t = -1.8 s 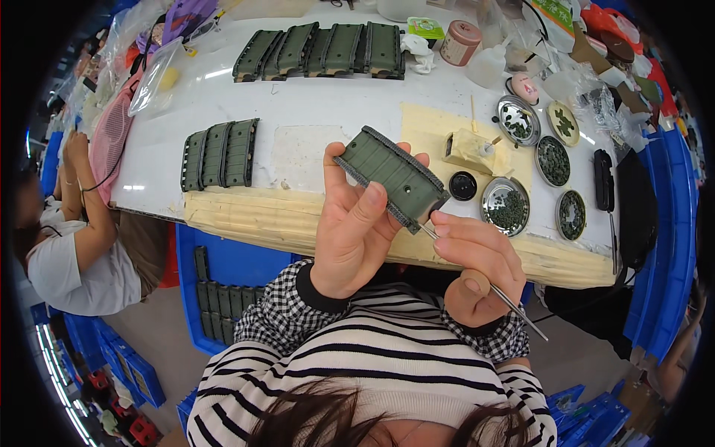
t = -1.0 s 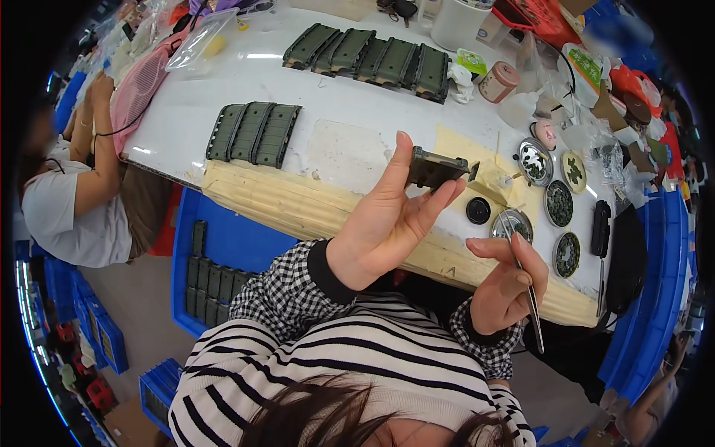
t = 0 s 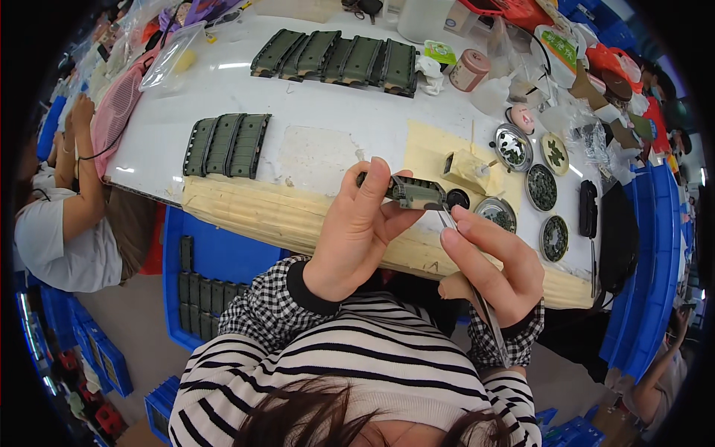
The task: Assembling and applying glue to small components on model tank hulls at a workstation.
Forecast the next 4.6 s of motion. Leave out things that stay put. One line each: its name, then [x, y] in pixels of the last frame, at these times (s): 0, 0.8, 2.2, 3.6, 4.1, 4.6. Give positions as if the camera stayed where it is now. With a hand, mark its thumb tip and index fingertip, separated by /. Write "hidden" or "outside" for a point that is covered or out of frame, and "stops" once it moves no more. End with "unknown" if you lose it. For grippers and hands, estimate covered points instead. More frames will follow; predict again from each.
green camouflage model tank hull: [404, 191] [405, 196] [409, 177] [422, 245] [410, 234] [420, 231]
metal tweezers: [478, 291] [478, 291] [534, 279] [558, 197] [544, 180] [524, 255]
left hand: [365, 156]/[391, 168] [373, 164]/[380, 168] [371, 143]/[410, 165] [424, 255]/[437, 218] [419, 240]/[422, 203] [426, 222]/[433, 187]
right hand: [431, 285]/[446, 234] [433, 285]/[447, 237] [482, 277]/[498, 220] [552, 191]/[555, 188] [541, 179]/[549, 181] [480, 225]/[485, 212]

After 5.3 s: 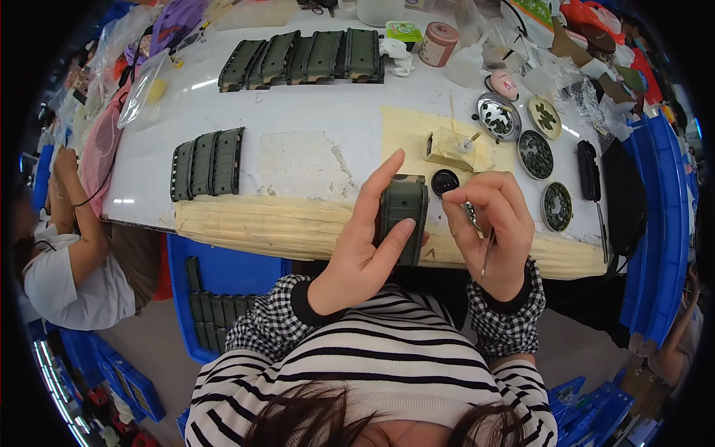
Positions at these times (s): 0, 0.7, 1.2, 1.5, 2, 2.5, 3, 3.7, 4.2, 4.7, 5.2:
green camouflage model tank hull: [403, 219] [415, 219] [414, 220] [410, 219] [401, 216] [405, 224] [398, 221] [394, 224] [405, 226] [405, 221] [405, 237]
metal tweezers: [489, 244] [473, 238] [475, 245] [489, 243] [572, 211] [571, 207] [571, 203] [572, 209] [551, 239] [468, 249] [443, 295]
left hand: [410, 227]/[400, 161] [415, 234]/[397, 162] [414, 233]/[399, 161] [409, 229]/[399, 163] [407, 224]/[394, 160] [410, 233]/[393, 163] [402, 228]/[375, 154] [398, 230]/[373, 159] [416, 234]/[426, 211] [406, 219]/[411, 228] [408, 218]/[422, 233]
right hand: [448, 208]/[456, 191] [451, 201]/[453, 185] [446, 204]/[445, 188] [453, 214]/[457, 185] [560, 205]/[565, 204] [558, 203]/[562, 203] [559, 200]/[564, 196] [559, 206]/[565, 202] [513, 217]/[520, 214] [416, 236]/[425, 228] [436, 247]/[423, 227]

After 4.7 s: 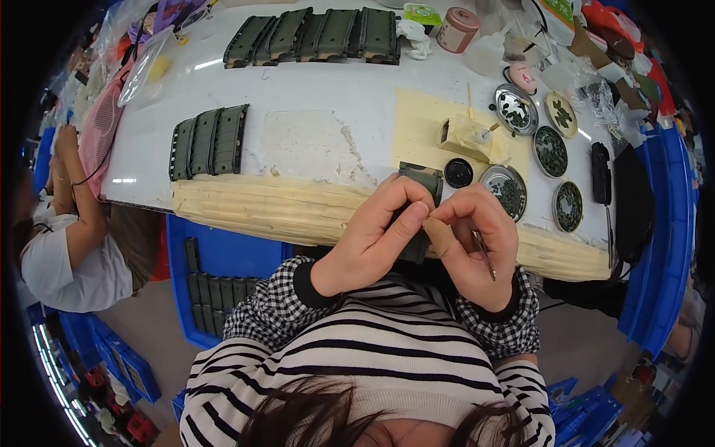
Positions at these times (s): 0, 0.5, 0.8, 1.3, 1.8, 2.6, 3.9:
green camouflage model tank hull: [417, 210] [416, 227] [416, 216] [419, 218] [420, 214] [423, 219] [429, 215]
metal tweezers: [480, 244] [453, 291] [490, 256] [466, 253] [463, 256] [464, 258] [464, 262]
left hand: [417, 208]/[422, 218] [420, 207]/[433, 223] [416, 212]/[394, 134] [418, 235]/[412, 152] [416, 232]/[409, 149] [419, 235]/[409, 149] [421, 238]/[417, 150]
right hand: [427, 226]/[438, 218] [447, 239]/[436, 218] [452, 209]/[458, 197] [442, 209]/[442, 189] [440, 210]/[439, 188] [455, 217]/[444, 186] [456, 223]/[445, 187]

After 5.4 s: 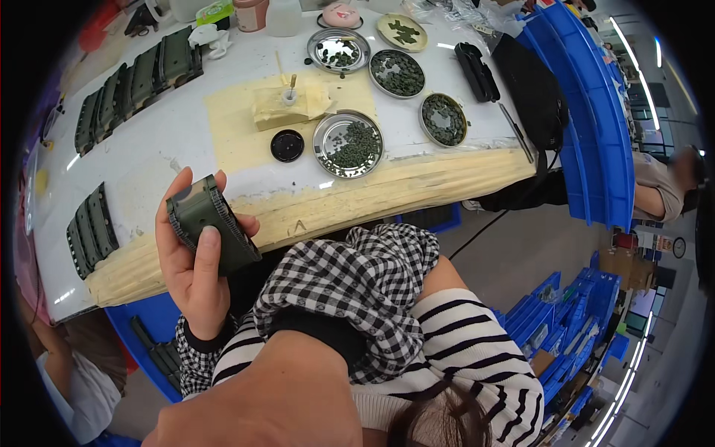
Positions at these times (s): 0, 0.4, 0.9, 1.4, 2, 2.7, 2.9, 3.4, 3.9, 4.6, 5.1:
green camouflage model tank hull: [213, 226] [219, 225] [226, 225] [223, 228] [230, 218] [255, 218] [255, 221] [261, 225] [239, 201] [234, 214] [232, 208]
metal tweezers: hidden hidden hidden hidden [393, 107] [369, 136] [355, 137] [352, 142] [352, 112] [331, 157] [375, 114]
thin glue applicator stick: [293, 83] [293, 83] [293, 83] [293, 83] [293, 83] [278, 120] [266, 140] [263, 147] [296, 89] [256, 162] [300, 98]
right hand: outside outside outside outside [353, 92]/[348, 76] [303, 108]/[305, 102] [292, 114]/[292, 113] [291, 117]/[291, 118] [309, 82]/[315, 75] [270, 136]/[275, 136] [316, 78]/[318, 81]

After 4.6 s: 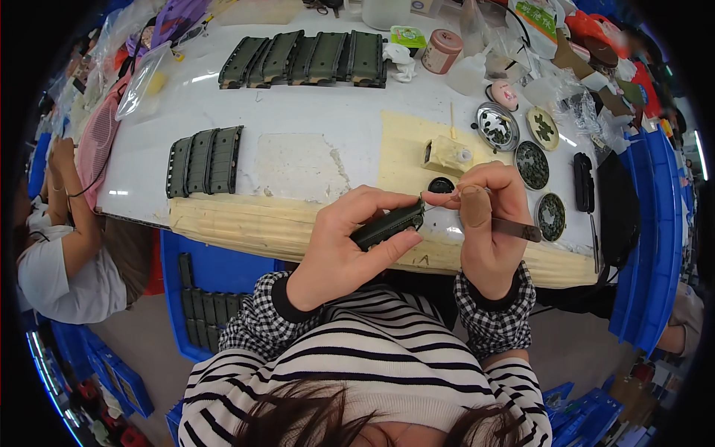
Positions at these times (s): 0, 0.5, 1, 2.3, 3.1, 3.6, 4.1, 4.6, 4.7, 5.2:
green camouflage model tank hull: [388, 226] [392, 221] [392, 221] [306, 166] [259, 157] stops
green camouflage model tank hull: [241, 61] [241, 61] [241, 61] [241, 61] [243, 58] [210, 40] [311, 192] [400, 239] stops
metal tweezers: [500, 226] [533, 207] [501, 201] [498, 256] [515, 266] [523, 243] [521, 222] [489, 285] [477, 288] [480, 267]
thin glue applicator stick: [446, 201] [489, 168] [471, 146] stops
left hand: [409, 240]/[411, 201] [404, 235]/[409, 203] [353, 194]/[412, 198] [339, 186]/[297, 138] [251, 47]/[231, 38] [212, 35]/[186, 30] [316, 183]/[313, 143] [409, 213]/[414, 236] [413, 214]/[414, 239] [400, 205]/[413, 229]
right hand: [466, 188]/[462, 187] [506, 161]/[502, 161] [481, 167]/[487, 138] [472, 218]/[480, 184] [548, 277]/[492, 215] [503, 234]/[510, 217] [495, 209]/[496, 203] [442, 274]/[453, 242] [432, 282]/[440, 246] [434, 264]/[438, 232]

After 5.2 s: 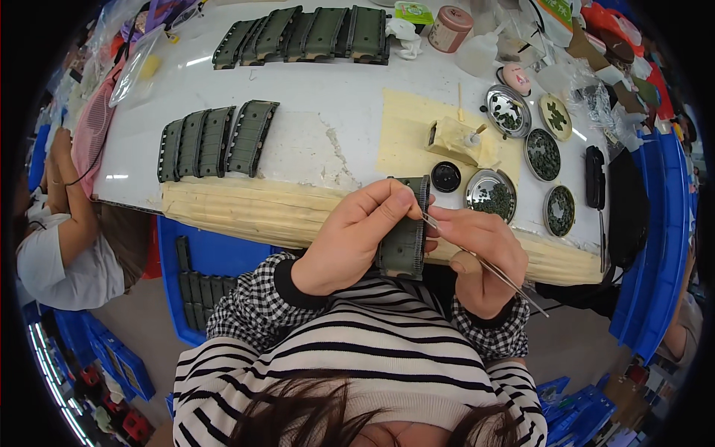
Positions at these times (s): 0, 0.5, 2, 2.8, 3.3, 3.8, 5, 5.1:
green camouflage model tank hull: [404, 228] [405, 229] [385, 201] [371, 191] [374, 193] [374, 194] [383, 201] [381, 200]
metal tweezers: [485, 264] [485, 263] [516, 218] [520, 254] [494, 250] [491, 254] [482, 283] [482, 284]
left hand: [400, 190]/[413, 217] [403, 188]/[419, 215] [391, 198]/[374, 135] [367, 175]/[371, 150] [373, 177]/[377, 153] [373, 179]/[380, 155] [375, 184]/[391, 161] [375, 185]/[390, 161]
right hand: [434, 257]/[440, 223] [431, 254]/[439, 220] [487, 195]/[477, 188] [484, 231]/[467, 217] [460, 240]/[445, 219] [451, 239]/[444, 224] [432, 280]/[433, 247] [432, 277]/[433, 247]

